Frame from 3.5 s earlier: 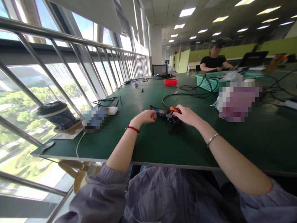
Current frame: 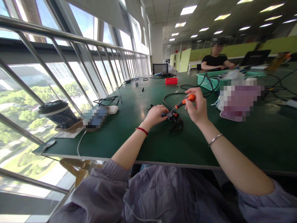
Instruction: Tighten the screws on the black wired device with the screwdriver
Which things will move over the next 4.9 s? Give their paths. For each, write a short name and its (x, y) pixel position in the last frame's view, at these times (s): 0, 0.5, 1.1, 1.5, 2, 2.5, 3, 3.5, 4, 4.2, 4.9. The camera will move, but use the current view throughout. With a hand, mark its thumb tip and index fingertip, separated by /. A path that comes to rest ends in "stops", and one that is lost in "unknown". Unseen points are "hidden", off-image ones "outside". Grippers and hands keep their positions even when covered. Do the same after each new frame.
right hand: (186, 100)/(185, 93) (183, 102)/(185, 94) (182, 103)/(184, 93) (182, 104)/(183, 95) (180, 105)/(181, 96) (178, 105)/(179, 99) (178, 102)/(179, 103) (179, 102)/(180, 101) (177, 103)/(179, 101) (177, 104)/(179, 97) (179, 103)/(180, 94)

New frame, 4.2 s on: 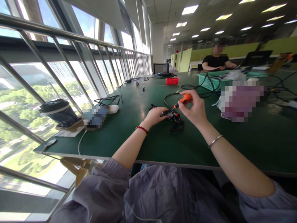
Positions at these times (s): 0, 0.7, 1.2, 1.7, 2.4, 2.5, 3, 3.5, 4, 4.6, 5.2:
orange-handled screwdriver: (181, 102) (183, 103) (183, 103) (183, 105) (182, 101) (185, 108) (183, 103) (185, 107) stops

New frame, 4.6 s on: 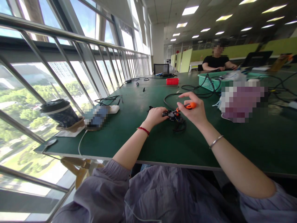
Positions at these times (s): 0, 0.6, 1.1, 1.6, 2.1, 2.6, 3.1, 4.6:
right hand: (178, 104)/(180, 99) (178, 104)/(180, 100) (179, 104)/(182, 95) (179, 104)/(184, 91) (181, 103)/(182, 98) (180, 103)/(181, 101) (180, 103)/(182, 95) (181, 102)/(181, 103)

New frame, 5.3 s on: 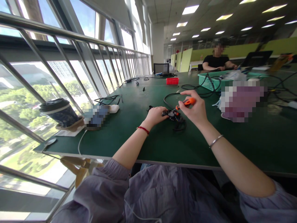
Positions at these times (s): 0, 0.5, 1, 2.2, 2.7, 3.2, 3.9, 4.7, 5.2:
left hand: (168, 116)/(167, 112) (168, 116)/(167, 112) (168, 116)/(167, 112) (168, 116)/(167, 112) (168, 116)/(167, 112) (168, 116)/(168, 112) (172, 121)/(170, 107) stops
right hand: (179, 103)/(180, 97) (180, 103)/(180, 99) (181, 101)/(181, 103) (180, 102)/(180, 102) (179, 103)/(182, 95) (179, 103)/(183, 94) (179, 102)/(185, 91) (180, 101)/(181, 100) (180, 102)/(184, 89)

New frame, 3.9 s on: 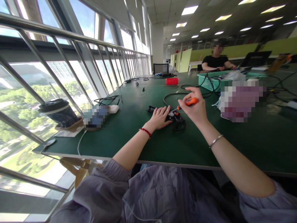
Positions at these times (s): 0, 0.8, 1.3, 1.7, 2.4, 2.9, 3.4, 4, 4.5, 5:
orange-handled screwdriver: (185, 105) (185, 106) (185, 107) (182, 101) (184, 104) (183, 107) (185, 106) (184, 106) (184, 107) (180, 100)
right hand: (178, 103)/(184, 91) (180, 102)/(181, 101) (179, 103)/(184, 89) (179, 104)/(182, 89) (177, 105)/(179, 91) (176, 106)/(174, 103) (180, 103)/(179, 102) (177, 104)/(178, 100) (176, 105)/(178, 96) (176, 105)/(182, 90)

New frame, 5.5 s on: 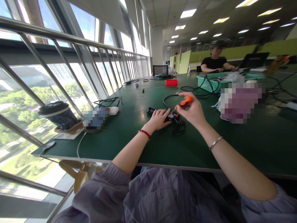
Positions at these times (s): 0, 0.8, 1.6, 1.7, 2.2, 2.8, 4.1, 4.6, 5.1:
right hand: (178, 107)/(178, 97) (177, 108)/(180, 94) (177, 106)/(178, 101) (178, 105)/(177, 105) (177, 107)/(180, 94) (177, 107)/(181, 93) (179, 105)/(183, 94) (176, 107)/(183, 91) (177, 107)/(178, 96)

